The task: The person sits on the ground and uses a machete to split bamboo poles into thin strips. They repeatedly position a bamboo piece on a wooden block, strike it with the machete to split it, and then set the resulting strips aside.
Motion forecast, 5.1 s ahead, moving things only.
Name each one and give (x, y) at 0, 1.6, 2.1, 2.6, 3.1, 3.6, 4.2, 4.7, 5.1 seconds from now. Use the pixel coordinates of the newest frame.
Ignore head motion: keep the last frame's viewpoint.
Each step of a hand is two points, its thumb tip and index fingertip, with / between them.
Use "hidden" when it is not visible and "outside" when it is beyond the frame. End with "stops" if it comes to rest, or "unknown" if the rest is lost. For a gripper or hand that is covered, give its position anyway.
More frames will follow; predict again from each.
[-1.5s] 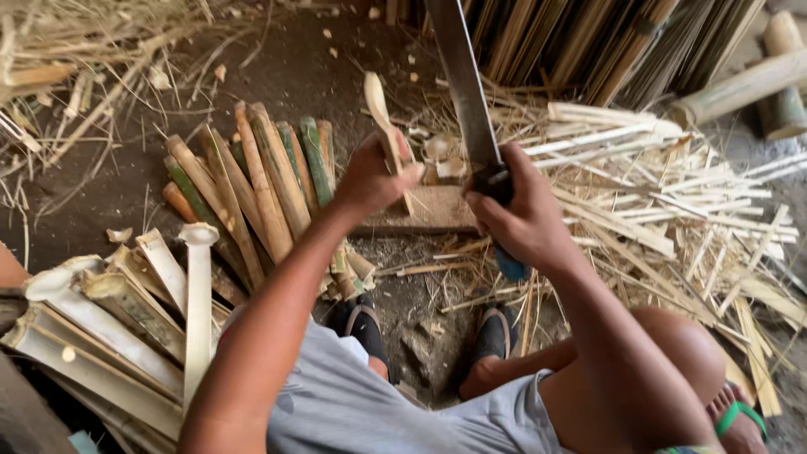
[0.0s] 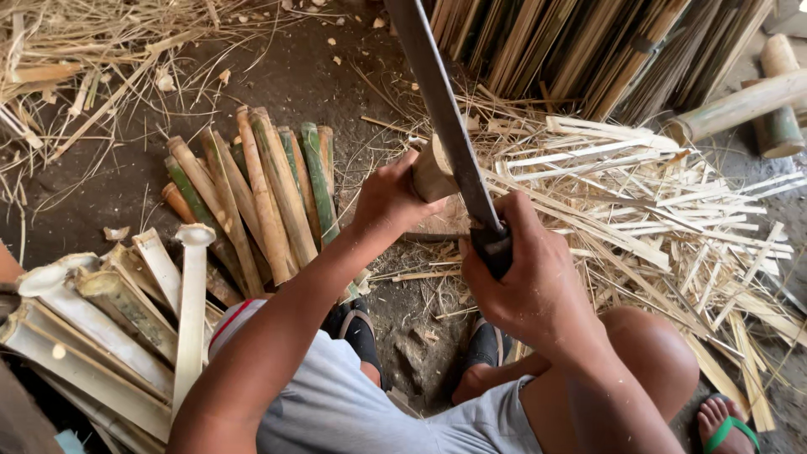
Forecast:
machete: (459, 158) (469, 158) (445, 196) (434, 189) (412, 203) (406, 194) (425, 204) (425, 155) (413, 195)
bamboo slat: (431, 174) (438, 154) (443, 143) (508, 100) (462, 111) (363, 108) (392, 129) (388, 144) (386, 140)
left hand: (442, 192)/(423, 167) (420, 25)/(392, 49) (407, 50)/(398, 82) (404, 83)/(390, 112) (406, 39)/(400, 71) (346, 16)/(355, 41) (369, 4)/(370, 42) (383, 7)/(386, 46) (370, 5)/(377, 50)
right hand: (462, 248)/(488, 226) (501, 218)/(506, 195) (466, 236)/(471, 224) (448, 227)/(453, 222) (423, 243)/(432, 236) (411, 239)/(416, 230) (423, 250)/(430, 246) (417, 220)/(432, 211) (421, 244)/(422, 239)

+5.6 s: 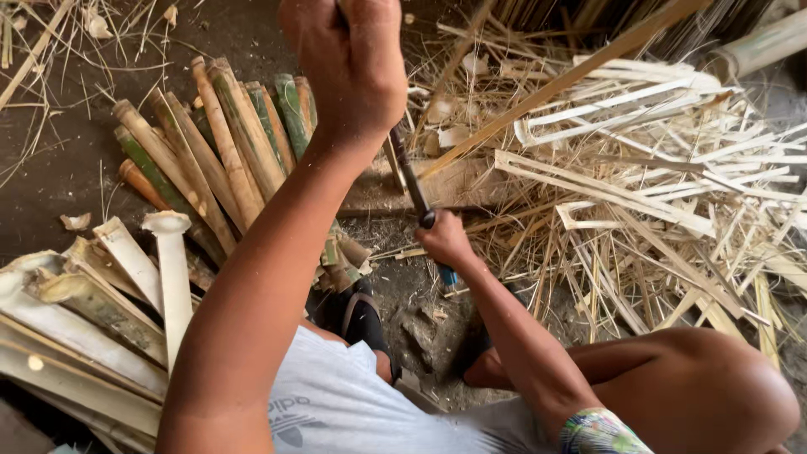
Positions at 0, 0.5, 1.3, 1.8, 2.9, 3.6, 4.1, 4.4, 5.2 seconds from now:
machete: (412, 183) (417, 193) (446, 210) (368, 187) (417, 202) (343, 207) (413, 220) (443, 210) (422, 197)
bamboo slat: (391, 154) (398, 150) (369, 133) (337, 148) (310, 135) (330, 136) (319, 129) (319, 127) (324, 134)
left hand: outside/(380, 41) outside/(376, 28) (302, 48)/(333, 32) (240, 93)/(286, 97) (175, 47)/(221, 67) (235, 89)/(238, 81) (204, 68)/(224, 52) (188, 49)/(227, 69) (200, 70)/(252, 97)
right hand: (420, 233)/(423, 231) (424, 247)/(429, 244) (447, 256)/(456, 257) (384, 270)/(399, 258) (427, 247)/(431, 248) (391, 280)/(400, 266) (420, 260)/(421, 256) (453, 250)/(463, 245) (421, 235)/(427, 230)

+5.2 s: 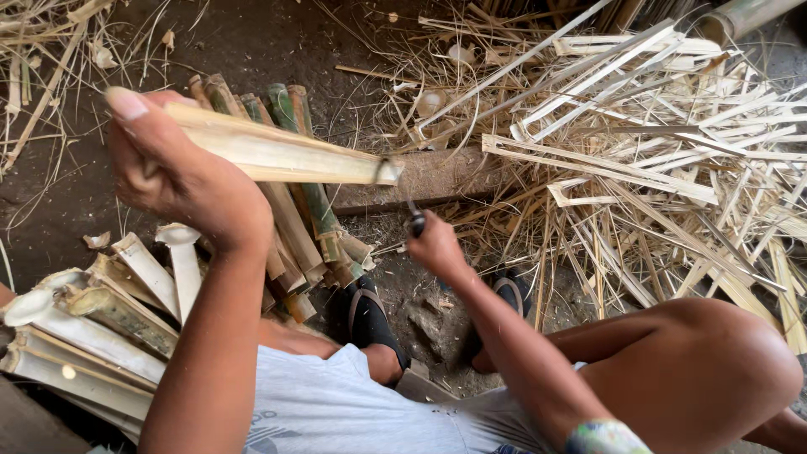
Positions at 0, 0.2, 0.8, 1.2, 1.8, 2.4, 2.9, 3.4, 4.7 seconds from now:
machete: (406, 195) (392, 189) (407, 212) (361, 175) (424, 195) (420, 199) (357, 177) (405, 202) (409, 194)
bamboo slat: (267, 151) (257, 139) (252, 138) (283, 151) (248, 151) (261, 135) (287, 132) (270, 134) (271, 105)
left hand: (119, 108)/(191, 123) (99, 101)/(179, 111) (97, 93)/(176, 105) (179, 107)/(244, 131) (89, 97)/(147, 114) (148, 83)/(183, 32) (235, 106)/(214, 70) (216, 90)/(197, 66) (222, 21)/outside
right hand: (408, 234)/(414, 228) (408, 240)/(412, 238) (421, 246)/(424, 242) (417, 274)/(432, 267) (432, 237)/(436, 234) (435, 247)/(438, 247) (389, 275)/(402, 262) (427, 246)/(430, 241) (416, 244)/(420, 235)

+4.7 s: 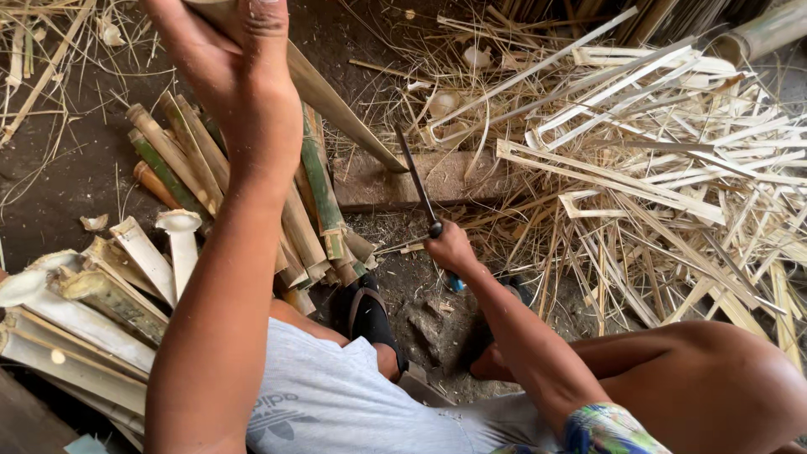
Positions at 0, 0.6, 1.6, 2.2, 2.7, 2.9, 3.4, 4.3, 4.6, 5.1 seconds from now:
machete: (421, 192) (429, 205) (418, 201) (373, 195) (332, 184) (426, 202) (367, 154) (429, 192) (367, 161) (382, 147)
bamboo slat: (315, 91) (347, 105) (307, 120) (291, 133) (282, 132) (277, 132) (301, 115) (277, 107) (305, 84) (316, 76)
left hand: (282, 4)/outside (209, 67)/(268, 80) (245, 56)/(274, 64) (180, 58)/(228, 90) (154, 70)/(204, 94) (138, 67)/(190, 83) (179, 57)/(274, 82) (193, 40)/(235, 58) (281, 45)/(265, 48) (293, 19)/(275, 22)
right hand: (425, 242)/(429, 233) (444, 251)/(448, 246) (425, 249)/(432, 244) (402, 258)/(409, 251) (394, 263)/(404, 253) (434, 245)/(440, 236) (405, 247)/(417, 241) (441, 242)/(444, 239) (403, 257)/(416, 252) (403, 242)/(413, 234)

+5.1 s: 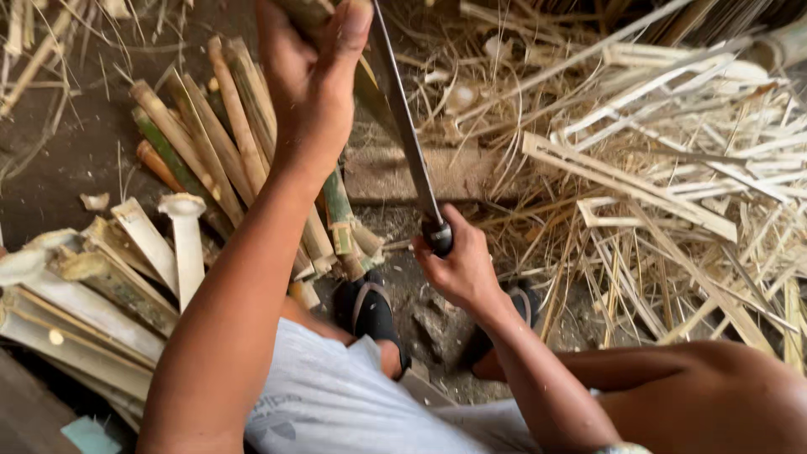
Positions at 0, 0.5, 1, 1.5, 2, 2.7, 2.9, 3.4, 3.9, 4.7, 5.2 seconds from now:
machete: (410, 145) (439, 202) (373, 193) (248, 238) (197, 290) (434, 186) (443, 175) (446, 183) (561, 90) (499, 163) (557, 123)
bamboo slat: (353, 69) (360, 71) (232, 130) (225, 163) stops
pale bamboo slat with node end: (188, 252) (188, 252) (188, 252) (188, 252) (27, 403) (304, 147) (400, 84) (472, 44) (409, 58) (392, 93) (483, 167)
round white bamboo node: hidden hidden hidden hidden hidden hidden (452, 156) (452, 156) (452, 156) (523, 146) hidden
left hand: (348, 12)/(326, 12) (391, 71)/(361, 53) (266, 157)/(257, 158) (224, 251)/(202, 250) (189, 357)/(149, 366) (311, 124)/(301, 118) (338, 42)/(315, 31) outside (417, 13)/(424, 43) (416, 60)/(403, 75) (486, 173)/(472, 157)
right hand: (423, 243)/(433, 236) (444, 247)/(450, 244) (391, 264)/(403, 258) (301, 282)/(310, 263) (262, 305)/(259, 283) (438, 219)/(451, 213) (439, 220)/(453, 218) (451, 219)/(455, 212) (469, 174)/(478, 172) (485, 209)/(497, 205) (535, 267)/(543, 212)

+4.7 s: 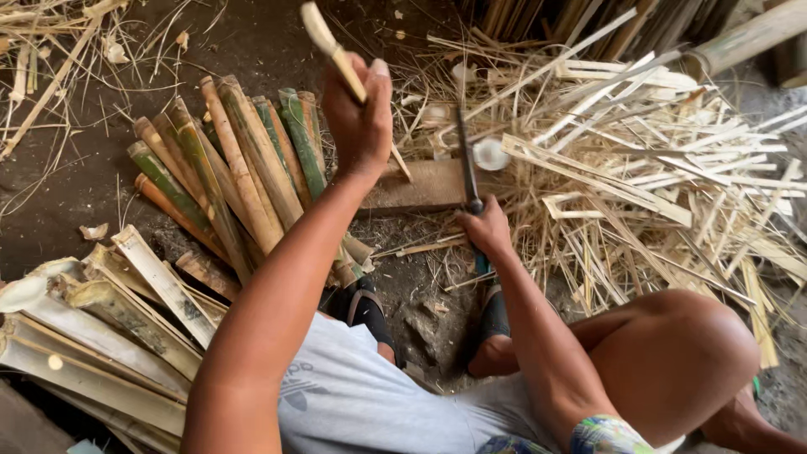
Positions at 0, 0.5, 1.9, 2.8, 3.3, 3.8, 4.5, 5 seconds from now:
machete: (469, 170) (494, 104) (482, 110) (563, 134) (597, 53) (462, 102) (379, 147) (410, 200)
pale bamboo slat with node end: (357, 91) (436, 145) (454, 149) (477, 150) (471, 109) (523, 50) (446, 68) (358, 60)
round white bamboo node: (489, 154) hidden (474, 169) stops
left hand: (379, 75)/(370, 89) (452, 171)/(439, 158) (452, 170)/(443, 124) (450, 166)/(435, 148) unknown
right hand: (461, 213)/(472, 209) (494, 228)/(495, 182) (494, 225)/(521, 203) (524, 234)/(545, 211) (547, 186)/(553, 150) (501, 189)/(510, 177) (404, 207)/(413, 207) (400, 212)/(407, 193)

